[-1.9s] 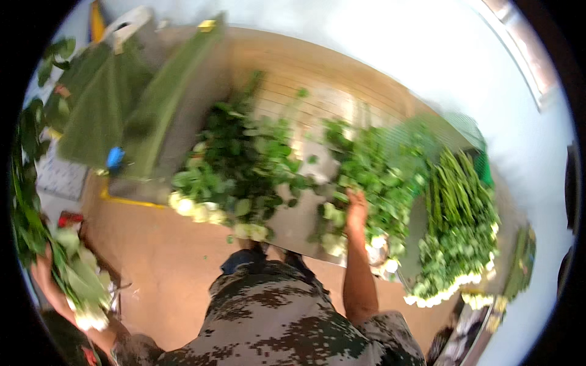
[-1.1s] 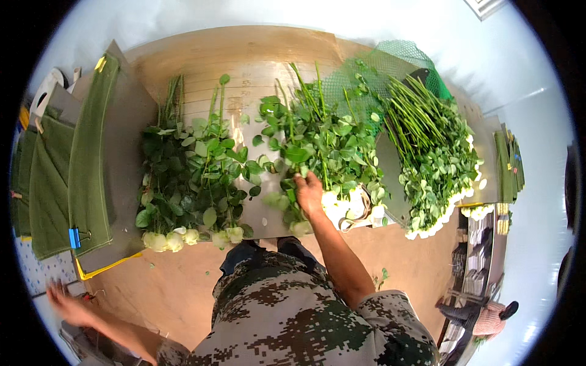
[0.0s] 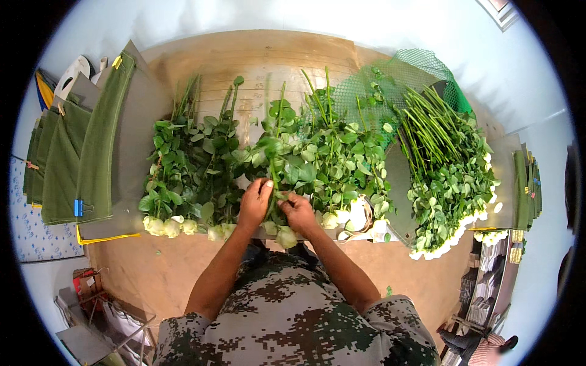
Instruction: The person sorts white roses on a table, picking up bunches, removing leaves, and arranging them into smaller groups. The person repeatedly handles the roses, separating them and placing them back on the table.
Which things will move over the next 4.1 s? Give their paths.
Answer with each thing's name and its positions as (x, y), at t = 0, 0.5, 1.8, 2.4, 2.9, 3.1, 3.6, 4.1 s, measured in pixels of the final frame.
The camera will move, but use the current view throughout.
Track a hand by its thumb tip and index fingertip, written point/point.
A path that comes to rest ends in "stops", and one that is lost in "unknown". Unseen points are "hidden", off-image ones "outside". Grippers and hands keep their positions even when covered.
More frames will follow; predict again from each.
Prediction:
single white rose: (282, 137) (282, 137) hidden (275, 166) (230, 173) hidden hidden hidden
small bunch of long-stemmed white roses: (275, 169) (253, 161) (262, 167) (167, 187) (168, 193) (217, 169) (268, 173) (262, 172)
left hand: (270, 185)/(266, 179) (257, 178)/(253, 182) (267, 191)/(268, 188) (184, 219)/(187, 214) (186, 225)/(185, 217) (231, 206)/(225, 195) (279, 193)/(268, 191) (268, 189)/(262, 190)
right hand: (281, 202)/(279, 200) (294, 199)/(299, 189) (278, 187)/(277, 181) (270, 185)/(281, 179) (235, 183)/(245, 175) (309, 178)/(321, 168) (326, 187)/(334, 175) (326, 180)/(333, 174)

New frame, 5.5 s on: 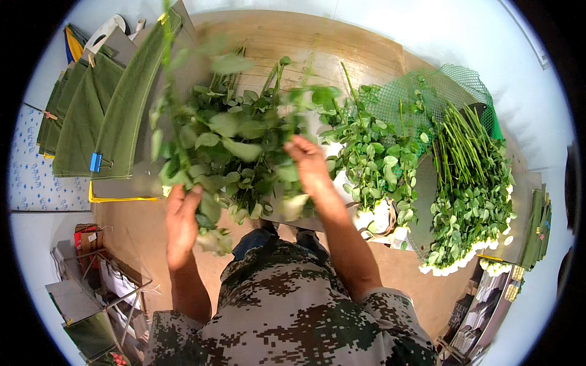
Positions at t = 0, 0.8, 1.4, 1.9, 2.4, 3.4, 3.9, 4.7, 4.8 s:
small bunch of long-stemmed white roses: (192, 142) (301, 149) (274, 139) (191, 155) (226, 144) (314, 155) (336, 145) (112, 114) (118, 116)
a few white roses: (368, 160) (368, 160) (372, 146) (280, 150) hidden hidden hidden hidden hidden
left hand: (199, 190)/(201, 179) (307, 170)/(301, 170) (278, 173)/(277, 171) (211, 191)/(210, 190) (233, 190)/(233, 189) (312, 178)/(302, 170) (329, 183)/(323, 167) (117, 136)/(113, 129) (120, 134)/(118, 126)
right hand: (288, 146)/(286, 143) (333, 180)/(335, 176) (374, 166)/(378, 162) (271, 168)/(277, 162) (314, 161)/(321, 153) (324, 175)/(324, 172) (334, 170)/(332, 167) (313, 200)/(311, 196) (313, 201)/(311, 197)

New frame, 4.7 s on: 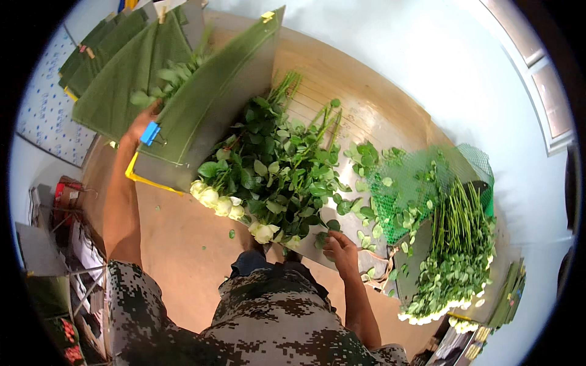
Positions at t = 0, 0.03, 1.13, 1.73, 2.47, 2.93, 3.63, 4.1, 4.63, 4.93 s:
small bunch of long-stemmed white roses: (169, 84) (174, 90) (175, 111) (175, 111) (175, 111) (175, 111) (175, 111) hidden hidden hidden
small leafy bunch of white roses: (295, 178) (295, 178) (323, 185) (91, 179) (129, 59) hidden hidden hidden hidden hidden
bunch of large white roses: (243, 151) (243, 151) (243, 151) (243, 151) (243, 151) (243, 151) (267, 146) (308, 184) (425, 359) outside
left hand: (160, 109)/(156, 98) (163, 108)/(161, 99) (326, 209)/(317, 201) (111, 263)/(99, 221) (119, 83)/(116, 80) (96, 182)/(94, 175) (256, 156)/(230, 153) (288, 190)/(283, 194) (389, 362)/(397, 351) outside
right hand: (332, 238)/(330, 234) (332, 239)/(329, 234) (311, 213)/(311, 209) (264, 291)/(250, 242) (309, 216)/(308, 212) (272, 186)/(289, 187) (263, 160)/(268, 171) (287, 204)/(300, 203) (388, 349)/(393, 344) outside

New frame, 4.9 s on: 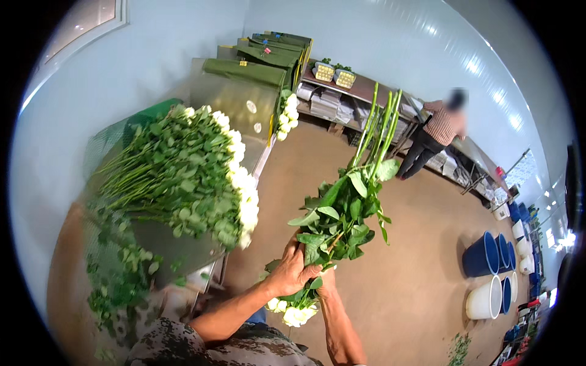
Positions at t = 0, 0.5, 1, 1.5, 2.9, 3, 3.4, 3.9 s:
bunch of large white roses: (339, 215) (336, 116) (286, 58) hidden hidden hidden hidden hidden
thick bundle of white roses: (179, 201) (179, 201) (179, 201) (179, 201) (196, 203) (195, 201) (197, 191) (198, 197)
left hand: (321, 268)/(309, 233) (290, 136)/(285, 124) (210, 215)/(216, 218) (235, 249)/(235, 253) (198, 215)/(204, 225) (199, 208)/(204, 218) (200, 189)/(204, 194) (176, 193)/(184, 190)
right hand: (305, 260)/(309, 245) (321, 142)/(323, 135) (293, 74)/(301, 66) (287, 70)/(283, 69) (210, 194)/(212, 180) (209, 195)/(210, 180) (205, 182)/(214, 177) (194, 186)/(189, 181)

